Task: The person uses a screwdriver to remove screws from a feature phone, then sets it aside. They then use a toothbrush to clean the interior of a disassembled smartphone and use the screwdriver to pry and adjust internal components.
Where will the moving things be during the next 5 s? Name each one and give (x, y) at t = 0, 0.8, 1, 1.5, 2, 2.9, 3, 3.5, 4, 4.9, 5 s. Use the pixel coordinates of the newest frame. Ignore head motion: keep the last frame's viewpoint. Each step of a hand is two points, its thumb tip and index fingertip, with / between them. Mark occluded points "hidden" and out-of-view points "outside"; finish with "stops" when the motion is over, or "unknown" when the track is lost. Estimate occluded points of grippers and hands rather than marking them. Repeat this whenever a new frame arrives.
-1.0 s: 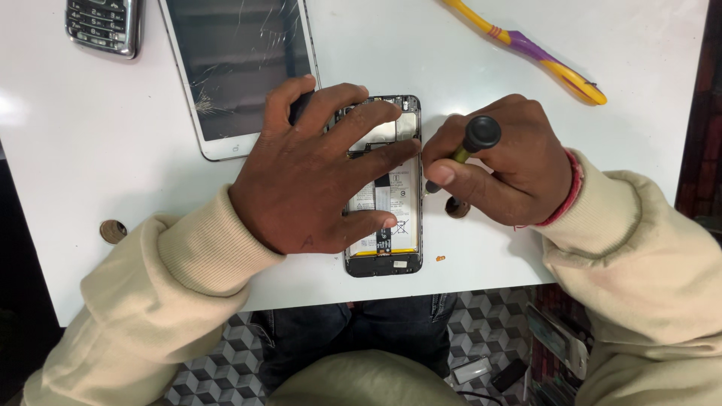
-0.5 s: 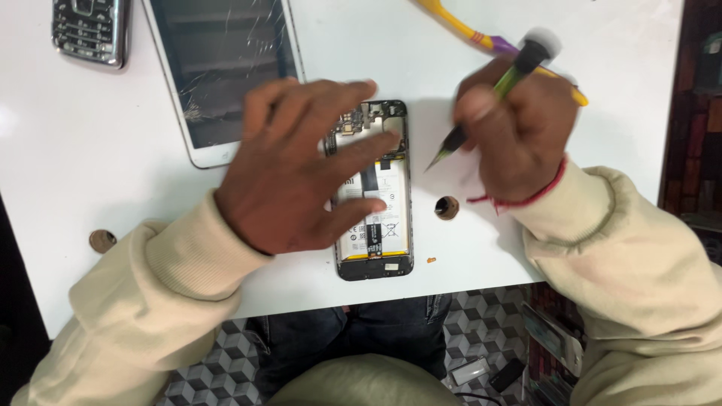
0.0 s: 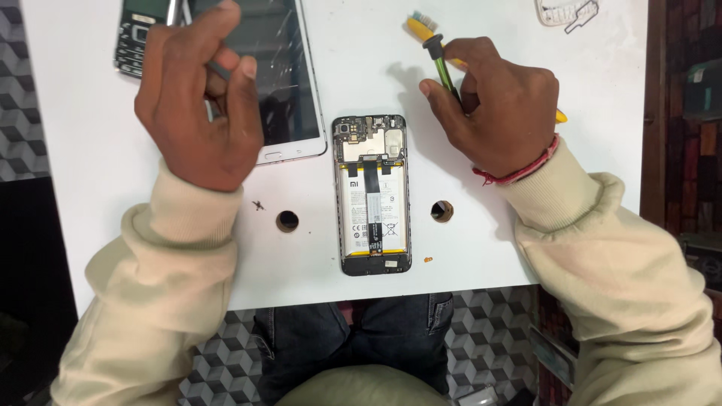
black and green screwdriver: (450, 88) (424, 116) stops
silver and black keypad feature phone: (144, 28) (144, 28) outside (205, 6) outside (204, 14) (206, 20) (206, 15) (222, 30) (237, 25) (243, 31)
left hand: (241, 61)/(236, 31) (170, 8)/outside (182, 34)/outside (221, 57)/outside (189, 21)/outside (257, 50)/outside (256, 53)/outside (258, 58)/outside (265, 60)/outside (245, 56)/outside (252, 55)/outside
right hand: (426, 83)/(447, 59) (429, 95)/(445, 93) (424, 112)/(437, 95) (427, 112)/(436, 92) (428, 115)/(434, 100) (409, 125)/(419, 110) (410, 126)/(420, 111) (404, 138)/(412, 123) (412, 130)/(409, 109) stops

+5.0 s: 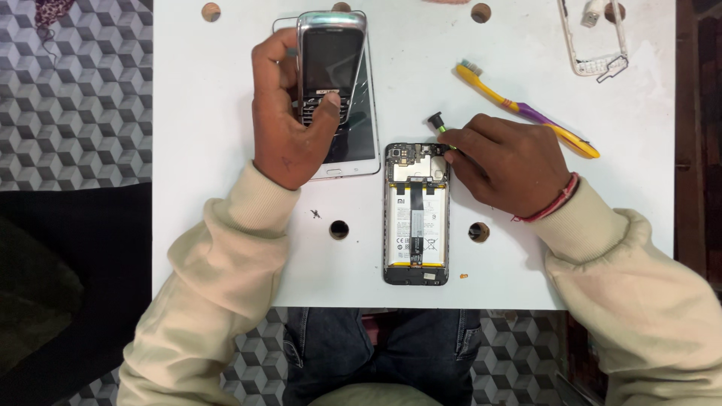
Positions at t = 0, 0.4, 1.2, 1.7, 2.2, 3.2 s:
black and green screwdriver: (455, 151) (465, 156) (513, 128) (529, 131) stops
silver and black keypad feature phone: (329, 74) (320, 88) (271, 83) (255, 92) stops
left hand: (330, 93)/(302, 40) (363, 108)/(296, 29) (286, 71)/(249, 54) (266, 70)/(271, 67) (349, 165)/(378, 108) (354, 170)/(377, 94)
right hand: (449, 157)/(444, 141) (459, 149)/(446, 132) (512, 101)/(528, 92) (516, 106)/(534, 93) (520, 99)/(535, 95) (490, 115)/(496, 106)

